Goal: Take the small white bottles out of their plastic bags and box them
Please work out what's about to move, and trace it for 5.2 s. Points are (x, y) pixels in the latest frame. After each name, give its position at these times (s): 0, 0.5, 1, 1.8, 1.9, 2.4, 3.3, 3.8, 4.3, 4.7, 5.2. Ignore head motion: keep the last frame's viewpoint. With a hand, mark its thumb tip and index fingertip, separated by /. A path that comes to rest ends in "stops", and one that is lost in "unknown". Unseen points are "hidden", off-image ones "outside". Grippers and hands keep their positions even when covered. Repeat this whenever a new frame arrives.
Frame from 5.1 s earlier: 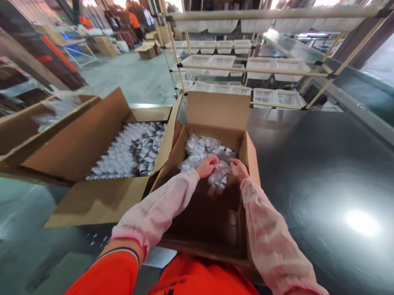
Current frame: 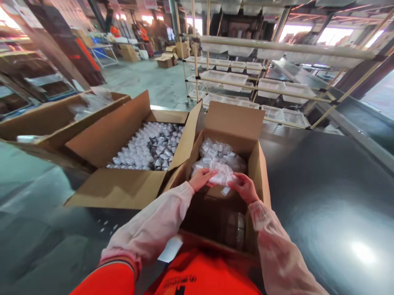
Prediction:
small white bottle in bubble bag: hidden hidden hidden (226, 178) (224, 178) (228, 178) (223, 176) (233, 168) (229, 171) (222, 183) (216, 203)
right hand: (228, 181)/(232, 175) (231, 189)/(232, 191) (232, 188)/(232, 190) (231, 189)/(231, 177) (230, 188)/(229, 176) (237, 178)/(238, 175) (224, 190)/(222, 171) (230, 184)/(231, 174) (230, 186)/(229, 178) (223, 196)/(219, 181) (222, 187)/(221, 185)

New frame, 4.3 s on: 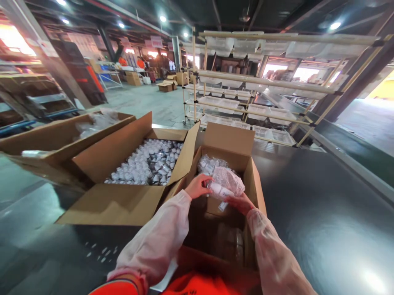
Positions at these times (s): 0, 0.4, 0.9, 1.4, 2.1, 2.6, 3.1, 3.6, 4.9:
small white bottle in bubble bag: (225, 184) (219, 194) (214, 216) (221, 203) (219, 192) (218, 195) (220, 187) (221, 182) (225, 191)
left hand: (212, 191)/(213, 182) (217, 193)/(216, 184) (219, 208)/(220, 204) unknown
right hand: (226, 198)/(225, 191) (221, 207)/(216, 193) (219, 199)/(218, 198) (225, 190)/(227, 196) (236, 173)/(236, 181) (220, 200)/(218, 196) (224, 188)/(222, 191) (227, 199)/(225, 190) (226, 184)/(225, 191)

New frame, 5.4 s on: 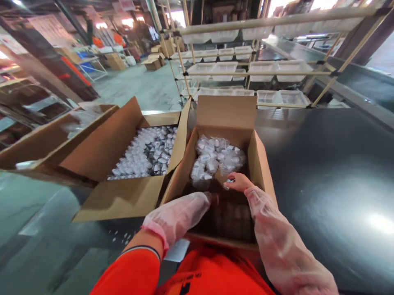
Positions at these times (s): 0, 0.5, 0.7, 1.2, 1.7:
small white bottle in bubble bag: (199, 174) (199, 174) (206, 161) (222, 170) (221, 161)
right hand: (224, 184)/(225, 179) (224, 182)/(225, 177) (225, 182)/(226, 179) (225, 175)/(225, 162) (230, 160)/(227, 165)

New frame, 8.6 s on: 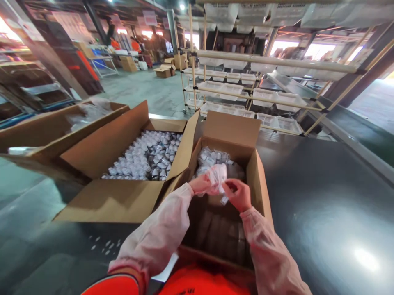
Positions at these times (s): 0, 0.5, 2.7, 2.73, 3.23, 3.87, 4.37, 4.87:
small white bottle in bubble bag: (215, 178) (221, 184) hidden hidden hidden hidden hidden hidden
small white bottle in bubble bag: hidden hidden (203, 173) (203, 173) (222, 192) (227, 184) (236, 176) (233, 179)
small white label strip: (225, 199) hidden (226, 198) (226, 198) hidden hidden (229, 198) (233, 197)
right hand: (218, 188)/(220, 186) (231, 194)/(232, 192) (222, 194)/(224, 195) (222, 194)/(225, 195) (229, 183)/(229, 184) (237, 180)/(239, 176) (243, 179)/(243, 178) (245, 178)/(246, 177)

